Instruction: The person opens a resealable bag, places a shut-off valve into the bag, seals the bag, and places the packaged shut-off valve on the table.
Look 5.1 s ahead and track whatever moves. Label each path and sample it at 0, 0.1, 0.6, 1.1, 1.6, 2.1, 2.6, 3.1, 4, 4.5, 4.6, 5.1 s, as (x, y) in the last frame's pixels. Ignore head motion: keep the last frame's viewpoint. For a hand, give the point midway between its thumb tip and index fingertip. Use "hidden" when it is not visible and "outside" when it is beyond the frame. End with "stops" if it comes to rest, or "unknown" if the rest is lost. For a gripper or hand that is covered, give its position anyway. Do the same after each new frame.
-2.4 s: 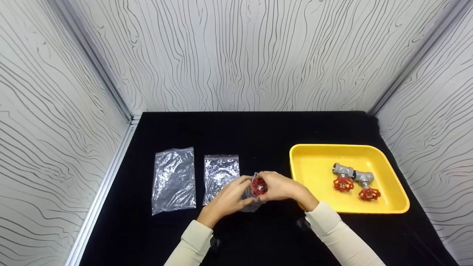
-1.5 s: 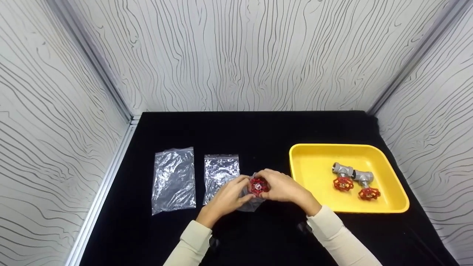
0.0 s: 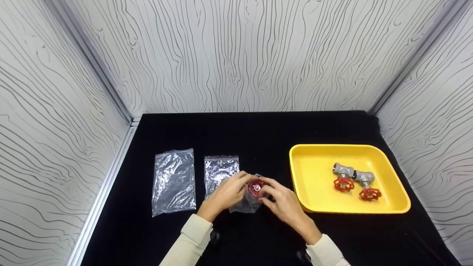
clear resealable bag: (248, 197) (248, 197) (247, 197) (248, 198) (249, 199) (250, 198) (250, 195) (254, 190) (257, 180) (259, 183) stops
left hand: (258, 187) (259, 187) (257, 185) (252, 187) (249, 189) (247, 189) (244, 186) (244, 182) (248, 179) stops
right hand: (266, 204) (266, 204) (267, 203) (267, 201) (270, 196) (275, 191) (275, 184) (276, 179) (282, 173) (283, 176) (280, 177) (265, 183)

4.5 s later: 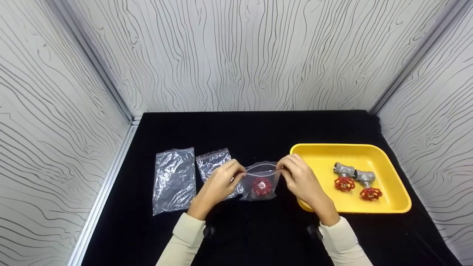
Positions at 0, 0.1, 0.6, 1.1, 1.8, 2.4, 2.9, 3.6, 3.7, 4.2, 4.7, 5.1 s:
right hand: (283, 175) (281, 176) (265, 182) (261, 180) (257, 178) (256, 180) (256, 180) (261, 181) (261, 181) (260, 182) (264, 183) (265, 183)

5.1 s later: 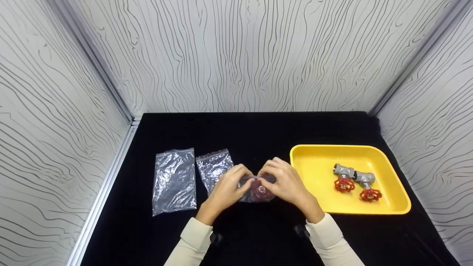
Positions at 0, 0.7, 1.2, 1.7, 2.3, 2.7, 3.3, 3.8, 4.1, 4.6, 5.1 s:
right hand: (265, 184) (265, 183) (270, 183) (270, 183) (275, 183) (275, 182) (282, 182) (284, 181) (287, 181) (286, 180) (274, 192)

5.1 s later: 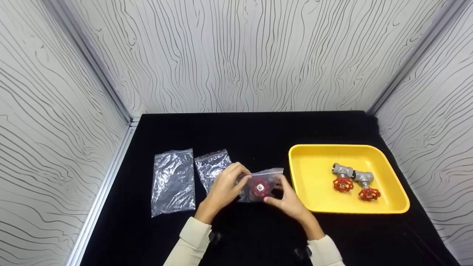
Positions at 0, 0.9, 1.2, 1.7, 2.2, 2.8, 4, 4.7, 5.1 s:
shut-off valve with red handwheel: (259, 189) (259, 188) (259, 187) (259, 185) (259, 179) stops
clear resealable bag: (259, 185) (258, 183) (258, 182) (259, 178) (259, 169) stops
left hand: (256, 181) (258, 195) (258, 194) (259, 190) (257, 180) (258, 178) (258, 179) (251, 179) (246, 181)
right hand: (273, 192) (268, 194) (269, 193) (270, 189) (269, 179) (269, 176) (272, 178) stops

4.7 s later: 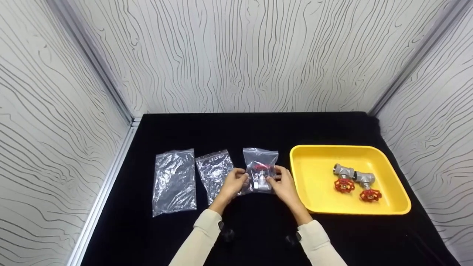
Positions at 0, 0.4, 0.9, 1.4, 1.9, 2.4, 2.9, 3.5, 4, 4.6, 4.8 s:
clear resealable bag: (219, 177) (219, 177) (219, 177) (219, 177) (219, 177) (220, 179) (221, 183) (221, 183) (224, 178) (232, 174) (236, 175)
left hand: (252, 179) (247, 181) (231, 183) (214, 183) (210, 184) (209, 185) (213, 186) (212, 186) (215, 179) (224, 174) (228, 173)
right hand: (277, 178) (277, 178) (262, 179) (248, 179) (242, 180) (241, 181) (241, 179) (240, 182) (244, 180) (254, 178) (258, 179)

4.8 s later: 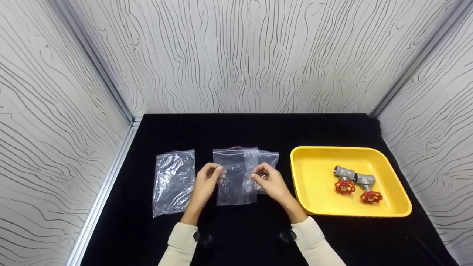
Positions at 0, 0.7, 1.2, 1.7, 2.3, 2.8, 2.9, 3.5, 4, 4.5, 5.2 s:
clear resealable bag: (236, 176) (245, 179) (242, 181) (243, 176) (239, 160) (238, 164) (237, 164) (239, 165) (238, 166) (241, 168) (241, 171)
left hand: (228, 174) (233, 170) (234, 169) (230, 167) (238, 167) (244, 167) (244, 167) (246, 171) (247, 173) (249, 172) (251, 178)
right hand: (258, 181) (266, 184) (266, 174) (266, 172) (256, 173) (249, 178) (248, 179) (251, 175) (251, 176) (253, 174) (256, 174)

